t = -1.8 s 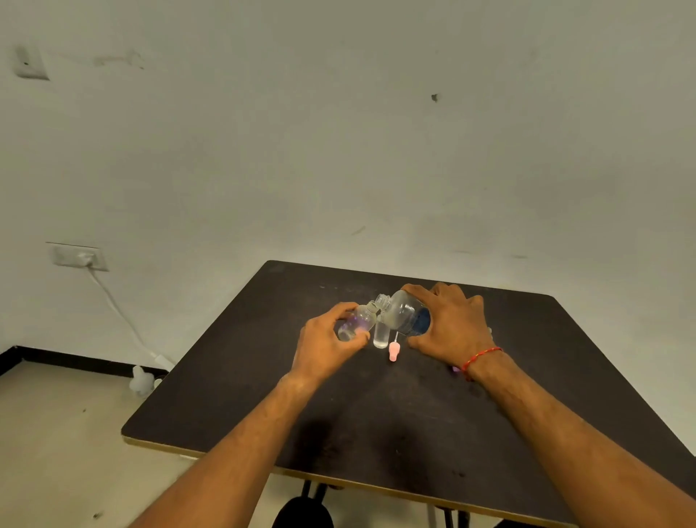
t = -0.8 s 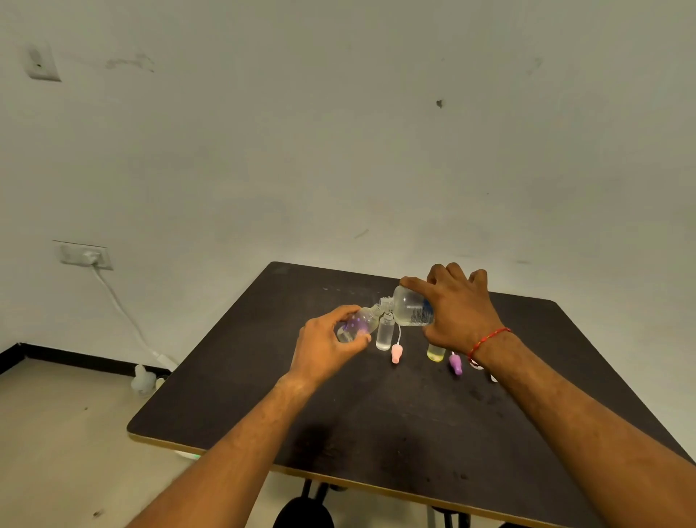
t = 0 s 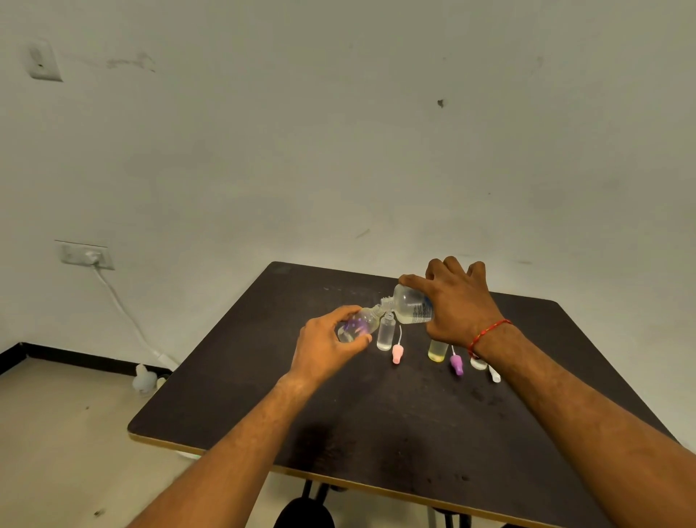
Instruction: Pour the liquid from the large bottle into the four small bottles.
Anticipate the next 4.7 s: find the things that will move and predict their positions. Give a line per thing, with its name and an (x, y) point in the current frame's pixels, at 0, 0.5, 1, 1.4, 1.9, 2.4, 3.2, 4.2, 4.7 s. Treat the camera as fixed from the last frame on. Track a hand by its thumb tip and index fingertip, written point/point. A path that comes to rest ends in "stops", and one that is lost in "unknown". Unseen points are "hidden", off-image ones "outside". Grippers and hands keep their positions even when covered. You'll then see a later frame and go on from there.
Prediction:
large clear bottle with blue label: (419, 304) (420, 303) (419, 301) (416, 298) (414, 297) (413, 295) (414, 306) (446, 349) (448, 349)
small bottle with purple label: (358, 324) (359, 324) (360, 325) (360, 324) (359, 323) (359, 323) (364, 323) (345, 324) (342, 326)
left hand: (371, 334)/(362, 307) (373, 335)/(362, 308) (374, 334)/(363, 307) (372, 333)/(361, 306) (372, 334)/(360, 307) (371, 334)/(357, 306) (375, 333)/(365, 309) (351, 332)/(340, 317) (348, 335)/(336, 317)
right hand: (422, 318)/(401, 274) (422, 316)/(401, 273) (422, 314)/(399, 272) (417, 313)/(396, 270) (415, 312)/(392, 267) (416, 310)/(390, 270) (417, 321)/(406, 277) (425, 353)/(449, 320) (428, 353)/(453, 321)

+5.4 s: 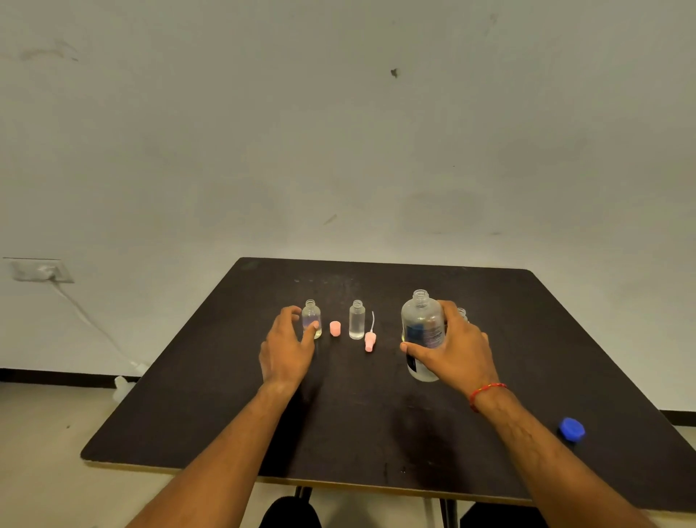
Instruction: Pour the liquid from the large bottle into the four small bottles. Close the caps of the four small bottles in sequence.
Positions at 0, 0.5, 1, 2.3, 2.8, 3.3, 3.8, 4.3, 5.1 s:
large clear bottle with blue label: (423, 336) (464, 348) (531, 361) (568, 354) stops
small clear bottle: (462, 316) (462, 316) (462, 316) (462, 316) (460, 325) (462, 326) (465, 326) (468, 329) (469, 330)
white spray cap with tube: (469, 348) (469, 348) (469, 348) (469, 348) (470, 346) (491, 330) (518, 307) (489, 309) (479, 309)
left hand: (315, 322)/(299, 311) (375, 339)/(368, 336) (430, 351)/(425, 345) (464, 331)/(451, 318) (462, 333)/(457, 323) (468, 335)/(460, 323) (472, 333)/(468, 319) (477, 334)/(466, 318) (480, 336)/(470, 315)
right hand: (399, 344)/(427, 307) (441, 359)/(473, 320) (509, 368)/(541, 335) (496, 364)/(500, 355) (466, 346)/(464, 344) (491, 332)/(490, 319) (518, 310)/(512, 295) (489, 316)/(483, 300) (466, 309)/(480, 312)

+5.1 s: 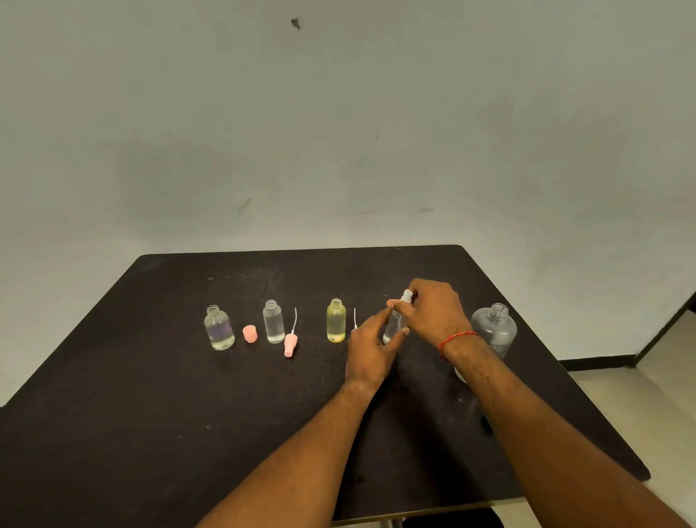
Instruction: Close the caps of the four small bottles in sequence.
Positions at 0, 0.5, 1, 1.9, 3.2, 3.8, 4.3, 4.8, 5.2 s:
right hand: (390, 299)/(406, 301) (400, 308)/(403, 280) (402, 311)/(403, 283) (401, 312)/(403, 280) (396, 309)/(399, 298) (389, 308)/(396, 297) (387, 309)/(396, 299) (387, 309)/(395, 300) (390, 312)/(388, 296)

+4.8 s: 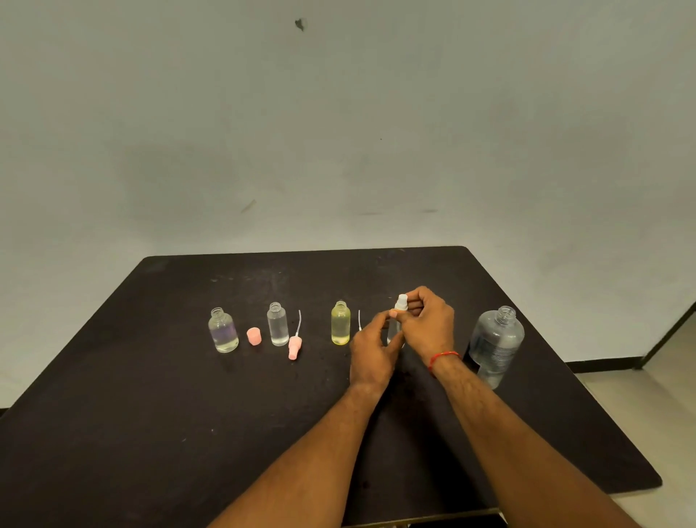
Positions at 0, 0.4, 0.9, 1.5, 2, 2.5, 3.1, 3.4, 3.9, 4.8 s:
small clear bottle: (395, 328) (394, 326) (394, 318) (394, 318) (382, 320) stops
purple spray cap with tube: hidden hidden hidden hidden (360, 341) (359, 338) (391, 303) (392, 288) (364, 294) (351, 299)
left hand: (406, 329)/(400, 313) (405, 328)/(400, 317) (399, 328)/(393, 309) (398, 326)/(385, 308) (345, 333)/(343, 328) (346, 326)/(322, 308) (348, 328)/(341, 317) (352, 328)/(343, 316) (356, 329)/(348, 315) (355, 328)/(350, 313)
right hand: (392, 312)/(400, 302) (394, 315)/(393, 298) (395, 303)/(399, 291) (395, 306)/(404, 287) (367, 332)/(375, 323) (352, 337)/(363, 338) (381, 305)/(383, 293) (385, 296)/(380, 281) (364, 302)/(353, 288) (348, 306)/(347, 300)

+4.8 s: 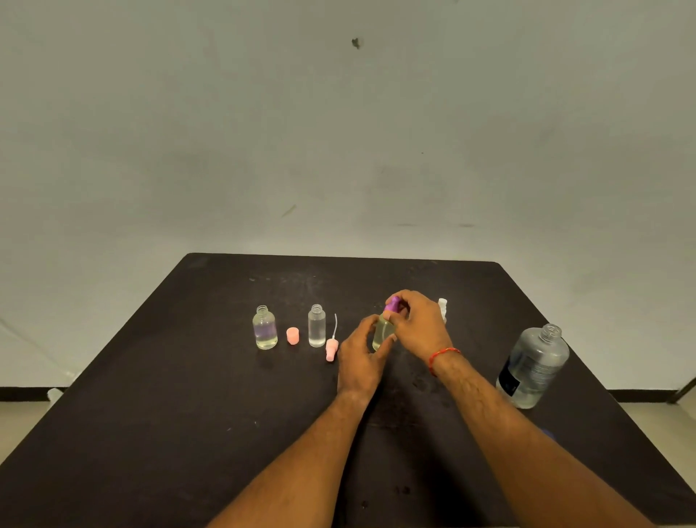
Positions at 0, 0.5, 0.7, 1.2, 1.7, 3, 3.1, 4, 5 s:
right hand: (388, 313)/(387, 307) (387, 316)/(388, 313) (380, 313)/(391, 315) (383, 314)/(389, 303) (381, 317)/(389, 307) (390, 318)/(387, 304) (389, 317)/(389, 305) (384, 318)/(387, 306) (392, 316)/(401, 292)

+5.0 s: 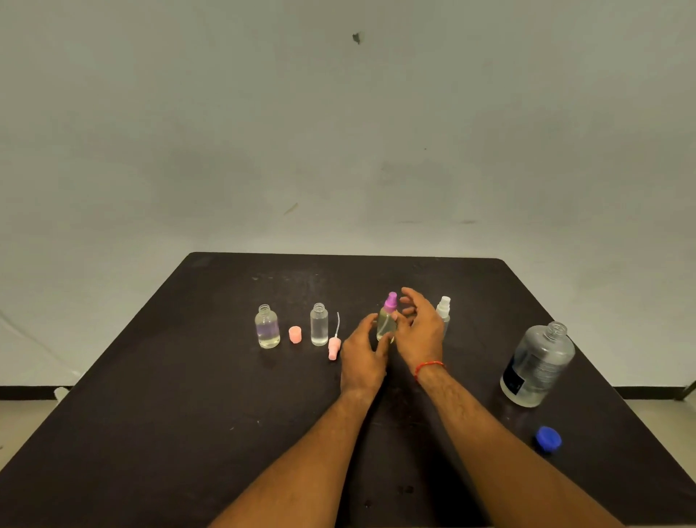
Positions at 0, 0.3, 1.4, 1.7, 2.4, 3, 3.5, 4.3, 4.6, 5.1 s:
pink spray cap with tube: (334, 347) (334, 347) (336, 344) (356, 332) (364, 302) (338, 308) stops
left hand: (386, 335)/(380, 316) (374, 338)/(371, 326) (325, 328)/(316, 317) (327, 328)/(320, 317) (333, 333)/(326, 317) (339, 334)/(332, 319) stops
right hand: (395, 314)/(404, 290) (397, 329)/(396, 312) (331, 341)/(339, 348) (348, 332)/(356, 331) (359, 307)/(359, 298) (339, 312)/(330, 308) (332, 316)/(333, 287) (327, 317)/(337, 284) (321, 316)/(338, 293) (323, 315)/(336, 294)

